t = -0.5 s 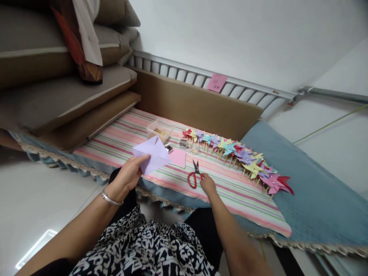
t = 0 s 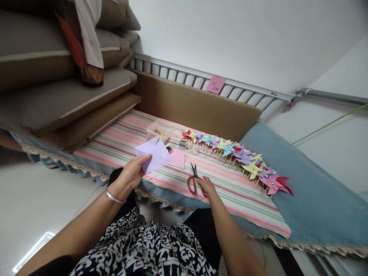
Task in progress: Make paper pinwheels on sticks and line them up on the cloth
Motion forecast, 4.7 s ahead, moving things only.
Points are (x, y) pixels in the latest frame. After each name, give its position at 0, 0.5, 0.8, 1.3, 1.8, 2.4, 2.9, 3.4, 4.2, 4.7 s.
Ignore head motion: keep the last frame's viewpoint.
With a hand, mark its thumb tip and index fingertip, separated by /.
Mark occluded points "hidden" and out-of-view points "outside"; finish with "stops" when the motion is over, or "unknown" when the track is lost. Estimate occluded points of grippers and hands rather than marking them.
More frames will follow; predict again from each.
purple paper square: (154, 154) (155, 157) (156, 159) (152, 160) (151, 163) (155, 166) (155, 166) (155, 166) (162, 161) (158, 160)
red-handled scissors: (198, 176) (202, 177) (199, 192) (185, 210) (183, 208) (180, 206) (180, 206) (180, 206) (179, 172) (183, 175)
left hand: (152, 156)/(154, 153) (154, 158)/(155, 154) (157, 161)/(157, 156) (154, 161)/(152, 157) (153, 163)/(152, 160) (156, 166)/(155, 163) (157, 166)/(156, 163) (157, 167)/(156, 164) (164, 162)/(162, 156) (160, 160)/(159, 155)

